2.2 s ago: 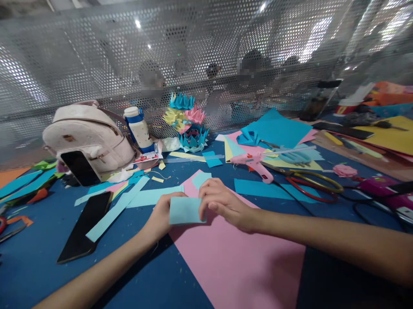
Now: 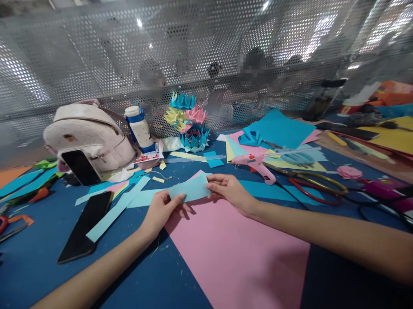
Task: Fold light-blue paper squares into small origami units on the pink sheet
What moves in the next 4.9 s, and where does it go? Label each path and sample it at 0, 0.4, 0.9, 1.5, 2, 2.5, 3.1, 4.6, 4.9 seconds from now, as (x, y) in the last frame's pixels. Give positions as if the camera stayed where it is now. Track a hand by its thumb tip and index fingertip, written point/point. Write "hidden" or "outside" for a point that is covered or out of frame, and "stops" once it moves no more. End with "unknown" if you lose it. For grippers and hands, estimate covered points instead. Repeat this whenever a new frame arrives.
left hand: (188, 192)/(187, 202) (189, 192)/(190, 196) (190, 191)/(189, 196) (191, 192)/(190, 195) (192, 193)/(191, 196) (191, 194)/(190, 198) (194, 196)/(193, 201) (189, 190)/(179, 199) (191, 193)/(189, 199)
right hand: (204, 185)/(200, 178) (204, 186)/(200, 178) (203, 188)/(198, 181) (203, 188)/(200, 182) (203, 187)/(199, 183) (204, 184)/(208, 190) (204, 181)/(206, 188) (201, 191)/(212, 197) (201, 191)/(209, 200)

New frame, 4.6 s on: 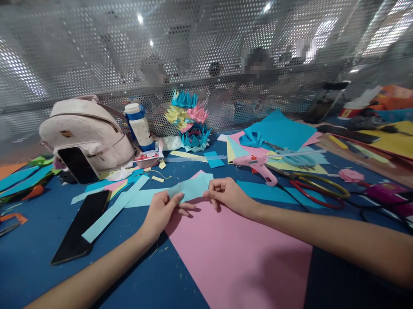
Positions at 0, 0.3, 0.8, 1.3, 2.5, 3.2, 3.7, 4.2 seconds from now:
light-blue paper strip: (189, 191) (192, 193) (198, 199) (197, 197) (192, 197) (192, 204) (181, 208) (203, 206)
left hand: (190, 191)/(180, 200) (192, 194)/(189, 200) (197, 199)/(197, 204) (196, 199)/(192, 204) (191, 199)/(188, 191) (185, 194)/(177, 194) (177, 191)/(173, 195) (179, 191)/(174, 189)
right hand: (202, 193)/(214, 199) (202, 193)/(210, 202) (207, 183)/(212, 205) (203, 192)/(213, 207) (202, 196)/(217, 220) (208, 193)/(199, 192) (201, 219)/(196, 203) (205, 203)/(209, 208)

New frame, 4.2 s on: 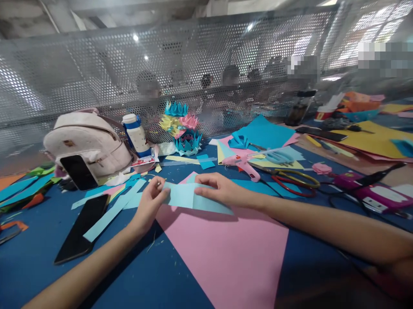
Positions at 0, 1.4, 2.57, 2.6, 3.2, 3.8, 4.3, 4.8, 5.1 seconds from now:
light-blue paper strip: (192, 197) (197, 226) (194, 221) (194, 221) (194, 221) (187, 198) (185, 197) (163, 194) (177, 196)
short light-blue paper piece: hidden hidden hidden hidden hidden hidden hidden (204, 194) (210, 207)
left hand: (172, 186)/(168, 185) (190, 214)/(187, 224) (190, 209)/(190, 211) (191, 210)/(190, 211) (191, 212)/(188, 215) (172, 189)/(162, 198) (170, 189)/(161, 197) (159, 184)/(155, 190) (172, 189)/(173, 188)
right hand: (193, 192)/(196, 197) (194, 214)/(197, 222) (192, 212)/(192, 211) (192, 211)/(193, 211) (192, 210)/(194, 211) (198, 192)/(207, 193) (197, 192)/(207, 193) (198, 192)/(207, 193) (194, 191)/(192, 188)

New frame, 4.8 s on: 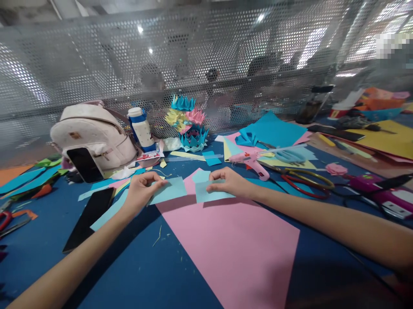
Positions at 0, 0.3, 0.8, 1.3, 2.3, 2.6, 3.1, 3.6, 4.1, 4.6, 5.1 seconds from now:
light-blue paper strip: (170, 190) (184, 192) (189, 213) (193, 209) (198, 210) (196, 202) (198, 208) (198, 209) (200, 210) (203, 214) (200, 211)
short light-blue paper piece: (212, 191) (200, 194) stops
left hand: (166, 179)/(162, 186) (179, 185)/(180, 184) (195, 195)/(197, 190) (196, 196)/(196, 185) (200, 203)/(190, 168) (199, 205)/(193, 196) (202, 208)/(193, 211) (198, 207)/(192, 213) (198, 207)/(191, 214) (200, 210)/(192, 217) (199, 207)/(190, 215)
right hand: (206, 189)/(215, 190) (202, 188)/(199, 185) (204, 217)/(188, 213) (202, 219)/(190, 215) (200, 210)/(200, 209) (200, 204)/(205, 199) (201, 212)/(201, 198) (199, 206)/(206, 204) (199, 199)/(209, 204) stops

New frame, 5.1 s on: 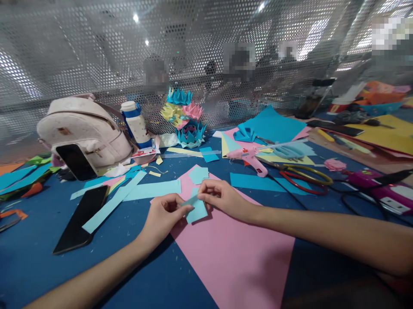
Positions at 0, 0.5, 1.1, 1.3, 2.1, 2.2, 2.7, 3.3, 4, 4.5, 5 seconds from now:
light-blue paper strip: (196, 209) (191, 204) (189, 203) (187, 198) (200, 215) (199, 216) (200, 217) (193, 208) (192, 205) (192, 203) (196, 208)
left hand: (194, 205)/(186, 213) (191, 201)/(184, 209) (188, 198)/(182, 206) (186, 195)/(180, 205) (197, 210)/(189, 216) (197, 211)/(189, 216) (198, 212)/(190, 217) (196, 209)/(188, 201) (193, 204)/(184, 199) (191, 202)/(183, 202) (192, 206)/(187, 209)
right hand: (196, 198)/(203, 202) (195, 202)/(204, 205) (195, 201)/(205, 207) (197, 198)/(203, 204) (196, 202)/(212, 217) (197, 201)/(215, 215) (196, 203)/(213, 215) (198, 196)/(202, 209) (195, 199)/(202, 204) (194, 200)/(199, 204) (196, 202)/(198, 207)

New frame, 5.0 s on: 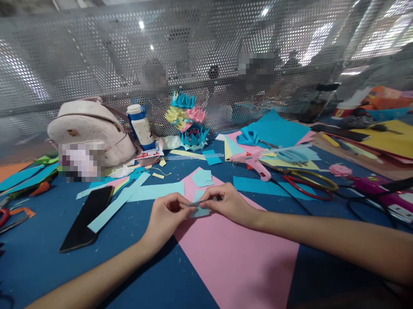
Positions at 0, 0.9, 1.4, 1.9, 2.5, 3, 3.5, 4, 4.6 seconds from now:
light-blue paper strip: (199, 210) (198, 206) (195, 203) (197, 208) (200, 213) (197, 210) (200, 218) stops
left hand: (196, 209)/(191, 211) (194, 205)/(187, 206) (193, 202)/(185, 203) (197, 209)/(191, 204) (200, 212)/(194, 206) (193, 199)/(184, 203) (197, 208)/(196, 207) (199, 208)/(197, 210) (200, 210)/(198, 210)
right hand: (200, 204)/(202, 209) (197, 207)/(213, 216) (199, 205)/(215, 220) (201, 211)/(214, 230) (203, 209)/(197, 203) (200, 203)/(203, 206) (199, 208)/(200, 210) stops

